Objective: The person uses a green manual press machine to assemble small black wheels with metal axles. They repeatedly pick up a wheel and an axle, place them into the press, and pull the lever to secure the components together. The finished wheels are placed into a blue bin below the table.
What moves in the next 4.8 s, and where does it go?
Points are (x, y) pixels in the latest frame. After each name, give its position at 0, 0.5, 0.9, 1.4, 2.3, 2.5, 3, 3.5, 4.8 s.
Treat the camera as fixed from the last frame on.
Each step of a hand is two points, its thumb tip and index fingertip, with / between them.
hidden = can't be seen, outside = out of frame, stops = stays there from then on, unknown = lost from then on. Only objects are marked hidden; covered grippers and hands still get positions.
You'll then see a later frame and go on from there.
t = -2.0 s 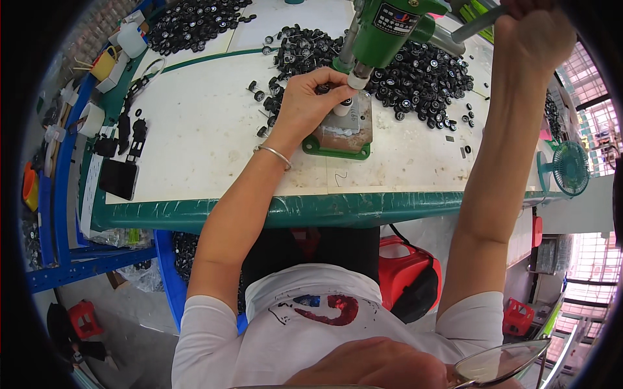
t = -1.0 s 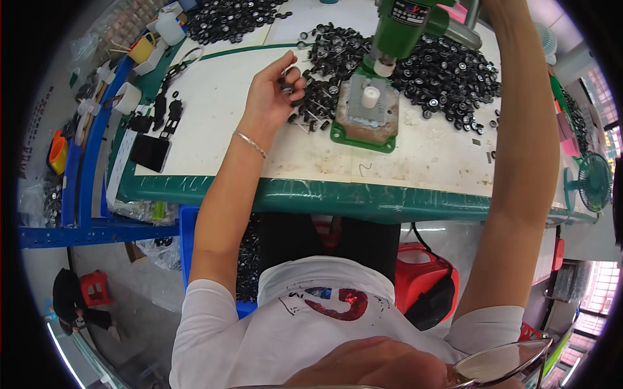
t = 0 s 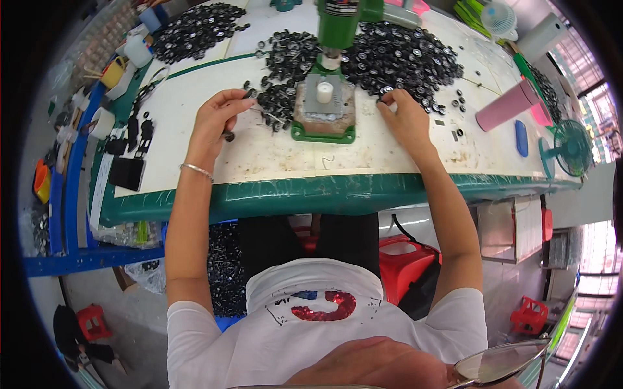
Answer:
metal press lever: (409, 5) (409, 5) (409, 5) (409, 5) outside outside outside outside outside
black wheel with metal axle: (251, 94) (299, 74) (316, 72) (326, 70) (329, 67) (327, 69) (328, 69) (326, 76) (179, 256)
small black wheel: (381, 100) (328, 86) (326, 87) (326, 88) (326, 89) (326, 90) (326, 89) (327, 90) (179, 256)
left hand: (249, 103)/(246, 96) (299, 80)/(293, 72) (316, 79)/(313, 68) (325, 81)/(320, 67) (337, 79)/(327, 58) (335, 81)/(327, 59) (335, 80)/(326, 60) (332, 84)/(327, 65) (188, 262)/(187, 253)
right hand: (381, 107)/(388, 103) (338, 93)/(339, 84) (339, 85)/(343, 66) (325, 90)/(327, 84) unknown

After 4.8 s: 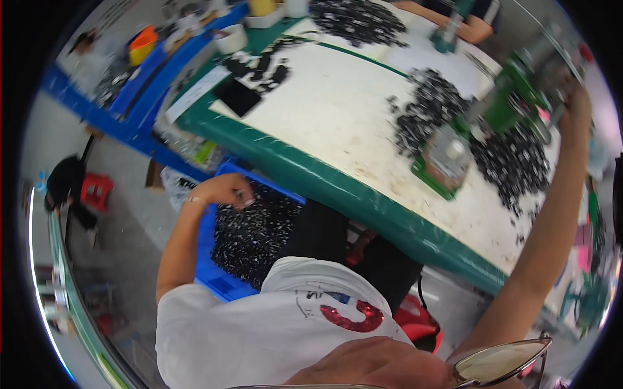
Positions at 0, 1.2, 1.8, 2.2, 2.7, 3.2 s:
black wheel with metal axle: hidden (413, 118) (448, 125) stops
small black wheel: hidden hidden hidden (484, 167) (462, 149) (459, 147)
left hand: (245, 207)/(249, 198) (413, 125)/(412, 121) (446, 133)/(447, 127) stops
right hand: (574, 74)/(569, 73) (485, 186)/(491, 179) (488, 181)/(493, 178) (484, 173)/(489, 171) (467, 149)/(466, 157) (465, 147)/(468, 158)

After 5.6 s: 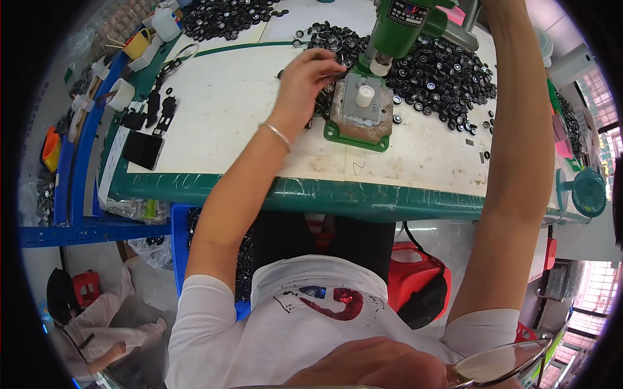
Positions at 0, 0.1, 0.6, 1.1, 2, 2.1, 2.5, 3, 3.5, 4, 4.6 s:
metal press lever: (471, 15) (454, 9) (457, 1) (457, 1) (457, 1) (457, 1) (450, 3) (443, 2) (454, 23) (458, 19) (456, 4)
black wheel with metal axle: (336, 74) (279, 97) (289, 125) (279, 96) (347, 73) (345, 74) (342, 75) (343, 77) (339, 79) (272, 88) hidden
black wheel with metal axle: hidden hidden (309, 123) (304, 89) (368, 75) (367, 76) (364, 78) (365, 81) (363, 82) hidden hidden
small black wheel: (397, 119) (397, 119) (390, 117) (359, 91) (354, 91) (352, 91) (350, 90) (359, 90) (358, 92) hidden hidden
bunch of black wheel assemblies: hidden hidden hidden hidden hidden hidden hidden hidden hidden (272, 96) (286, 114)
left hand: (335, 69)/(336, 62) (294, 81)/(295, 76) (303, 131)/(303, 120) (303, 99)/(300, 95) (370, 82)/(368, 77) (367, 83)/(365, 78) (372, 86)/(370, 81) (368, 85)/(365, 80) (361, 85)/(358, 69) (299, 96)/(299, 91) (310, 121)/(306, 117)

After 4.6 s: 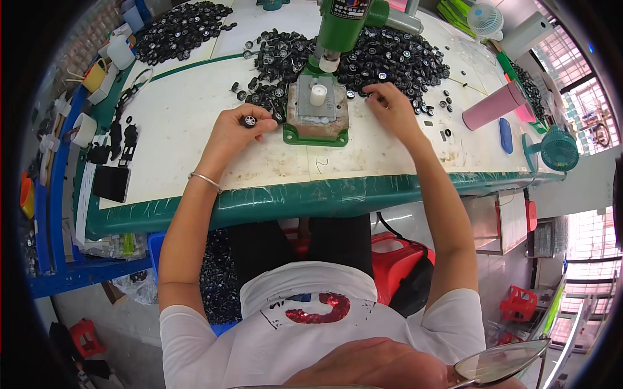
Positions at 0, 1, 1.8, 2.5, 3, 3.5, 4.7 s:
metal press lever: (413, 7) (413, 7) (413, 7) (430, 0) (423, 3) (403, 13) outside
bunch of black wheel assemblies: (249, 122) (270, 91) (305, 79) (304, 80) (295, 83) (296, 84) (245, 114)
black wheel with metal axle: (276, 118) (298, 77) (330, 72) (331, 75) (325, 76) (325, 79) hidden
small black wheel: (364, 92) (328, 88) (324, 91) (324, 91) (319, 92) (321, 93) hidden
left hand: (274, 125)/(269, 122) (297, 87)/(297, 84) (333, 79)/(330, 75) (333, 82)/(332, 78) (324, 82)/(323, 79) (324, 84)/(323, 80) (266, 103)/(266, 111)
right hand: (369, 100)/(368, 90) (329, 83)/(326, 84) (427, 16)/(411, 16) unknown

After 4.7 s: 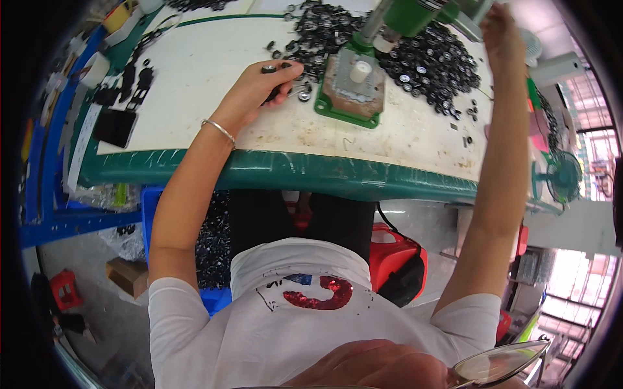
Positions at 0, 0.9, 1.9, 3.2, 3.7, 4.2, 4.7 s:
metal press lever: (481, 12) (481, 12) (481, 12) (481, 12) (481, 12) (479, 11) (496, 9)
bunch of black wheel assemblies: (274, 76) (288, 71) (326, 91) (315, 81) (335, 49) (338, 50) (329, 53)
black wheel with metal axle: hidden (306, 53) hidden (334, 68) (353, 41) (356, 48) (347, 49)
small black wheel: hidden (378, 62) (358, 65) (357, 65) (355, 69) (360, 71) (352, 70)
left hand: (299, 68)/(295, 77) (321, 57)/(325, 42) (343, 103)/(355, 65) (349, 86)/(347, 83) (366, 60)/(362, 55) (370, 60)/(365, 52) (364, 61)/(360, 53)
right hand: (498, 8)/(485, 7) (383, 74)/(383, 62) (339, 97)/(340, 79) (369, 87)/(366, 71) (485, 32)/(473, 23) unknown

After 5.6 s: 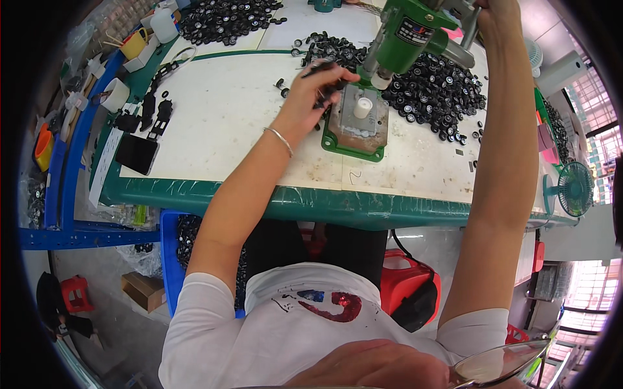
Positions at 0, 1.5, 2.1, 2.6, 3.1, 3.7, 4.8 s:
metal press lever: (471, 29) (462, 26) (462, 26) (462, 26) (471, 33) (471, 41) (458, 35)
bunch of black wheel assemblies: (323, 83) (288, 100) (328, 82) (334, 82) (341, 83) (332, 86) (291, 91)
black wheel with metal axle: hidden (314, 97) (358, 84) (355, 81) (362, 81) (352, 84) hidden
small black wheel: hidden (384, 101) (357, 102) (358, 103) (363, 104) (357, 105) hidden
left hand: (328, 67)/(331, 74) (316, 110)/(313, 108) (357, 95)/(355, 92) (366, 95)/(364, 89) (367, 96)/(364, 89) (363, 98)/(359, 91) (316, 77)/(315, 83)
right hand: outside (390, 100)/(383, 96) (366, 98)/(358, 92) (481, 18)/(461, 14) outside unknown

